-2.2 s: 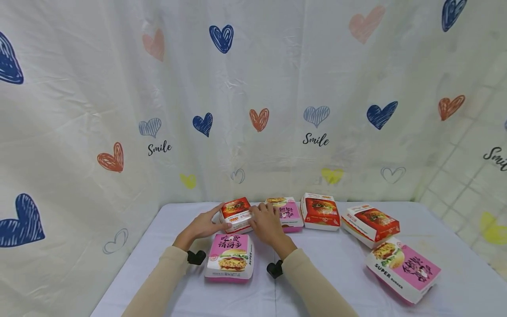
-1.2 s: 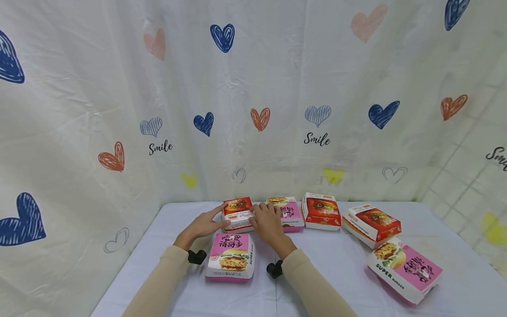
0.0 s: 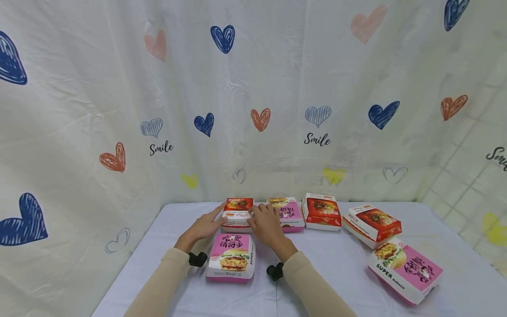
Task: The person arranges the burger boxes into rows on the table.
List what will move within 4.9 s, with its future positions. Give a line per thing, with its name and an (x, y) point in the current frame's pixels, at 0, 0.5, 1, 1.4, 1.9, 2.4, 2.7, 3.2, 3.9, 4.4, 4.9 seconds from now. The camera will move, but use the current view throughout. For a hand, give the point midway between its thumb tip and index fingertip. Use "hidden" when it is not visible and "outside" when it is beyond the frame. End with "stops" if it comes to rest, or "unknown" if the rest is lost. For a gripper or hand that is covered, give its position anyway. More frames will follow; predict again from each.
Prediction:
left hand: (232, 211) (237, 195) (274, 187) (288, 203) (287, 215) stops
right hand: (255, 217) (281, 207) (294, 206) (299, 209) (299, 213) stops

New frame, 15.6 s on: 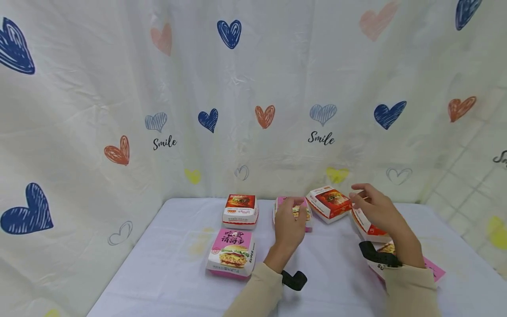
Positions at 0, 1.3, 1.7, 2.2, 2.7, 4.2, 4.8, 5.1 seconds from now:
red and white burger box: (375, 225) (381, 222) (374, 223) (366, 232) (354, 239) (316, 252) (309, 252) (308, 252)
left hand: (311, 203) (383, 230) (381, 234) (370, 240) (358, 244) (312, 250) (305, 252) (303, 251)
right hand: (356, 191) (401, 221) (396, 222) (385, 230) (373, 234) (335, 245) (324, 237) (322, 240)

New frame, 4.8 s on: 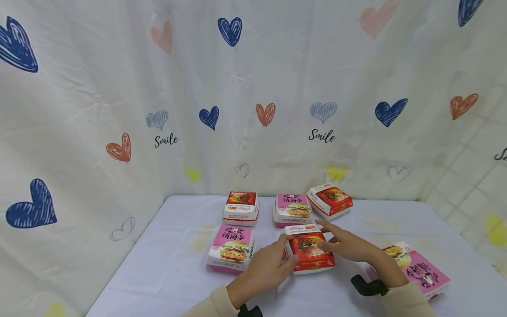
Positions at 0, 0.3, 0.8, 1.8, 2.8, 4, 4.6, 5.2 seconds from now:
left hand: (304, 249) (303, 248) (300, 245) (297, 245) (304, 249) (301, 246) (294, 244) (297, 244)

